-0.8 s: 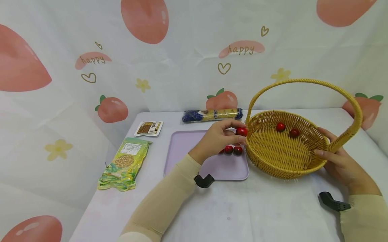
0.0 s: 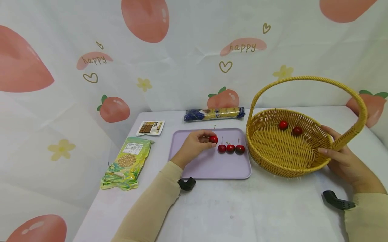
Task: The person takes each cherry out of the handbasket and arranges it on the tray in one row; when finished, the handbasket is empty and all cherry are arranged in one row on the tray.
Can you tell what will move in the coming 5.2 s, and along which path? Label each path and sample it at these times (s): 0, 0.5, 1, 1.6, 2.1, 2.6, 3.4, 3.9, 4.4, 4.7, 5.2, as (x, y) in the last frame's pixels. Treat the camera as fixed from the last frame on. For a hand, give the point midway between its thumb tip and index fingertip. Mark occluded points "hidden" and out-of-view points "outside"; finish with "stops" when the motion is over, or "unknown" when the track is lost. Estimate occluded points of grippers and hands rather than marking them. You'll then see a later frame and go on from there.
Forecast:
red cherry: (213, 140) (210, 144) (212, 145) (213, 147) stops
left hand: (215, 141) (212, 145) (214, 147) (215, 148) (214, 148) (214, 148) (214, 148) (214, 148) (210, 138) (207, 133) (214, 128)

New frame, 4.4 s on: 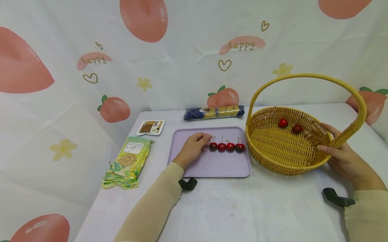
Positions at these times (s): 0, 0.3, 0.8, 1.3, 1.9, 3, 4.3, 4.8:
left hand: (210, 137) (207, 132) (214, 127) (243, 121) (278, 107) (294, 95) (293, 126) (284, 129)

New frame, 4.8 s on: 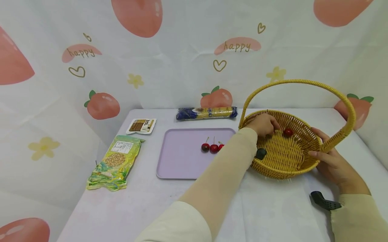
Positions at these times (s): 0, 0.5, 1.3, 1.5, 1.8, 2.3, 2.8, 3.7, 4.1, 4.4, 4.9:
red cherry: (277, 126) (277, 123) (282, 118) (272, 122) (258, 129) (226, 134) (200, 138) (196, 145) stops
left hand: (276, 132) (283, 126) (288, 119) (280, 121) (264, 129) (230, 135) (204, 139) (199, 146) stops

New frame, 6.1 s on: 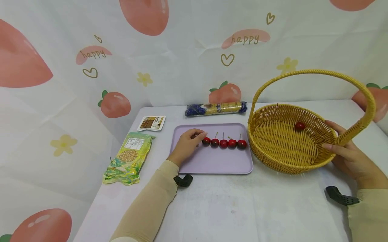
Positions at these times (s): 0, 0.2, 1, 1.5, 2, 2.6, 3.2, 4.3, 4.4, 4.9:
left hand: (205, 134) (200, 130) (203, 119) (235, 114) (278, 105) (304, 92) (313, 93) (306, 131) (302, 135) (307, 129)

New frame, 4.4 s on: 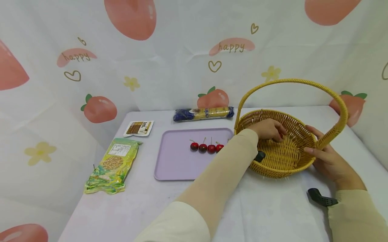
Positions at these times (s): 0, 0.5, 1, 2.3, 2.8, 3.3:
dark red cherry: (281, 135) (285, 129) (291, 112) (236, 135) (209, 137) (185, 138)
left hand: (286, 139) (290, 132) (295, 111) (239, 135) (209, 136) (185, 138)

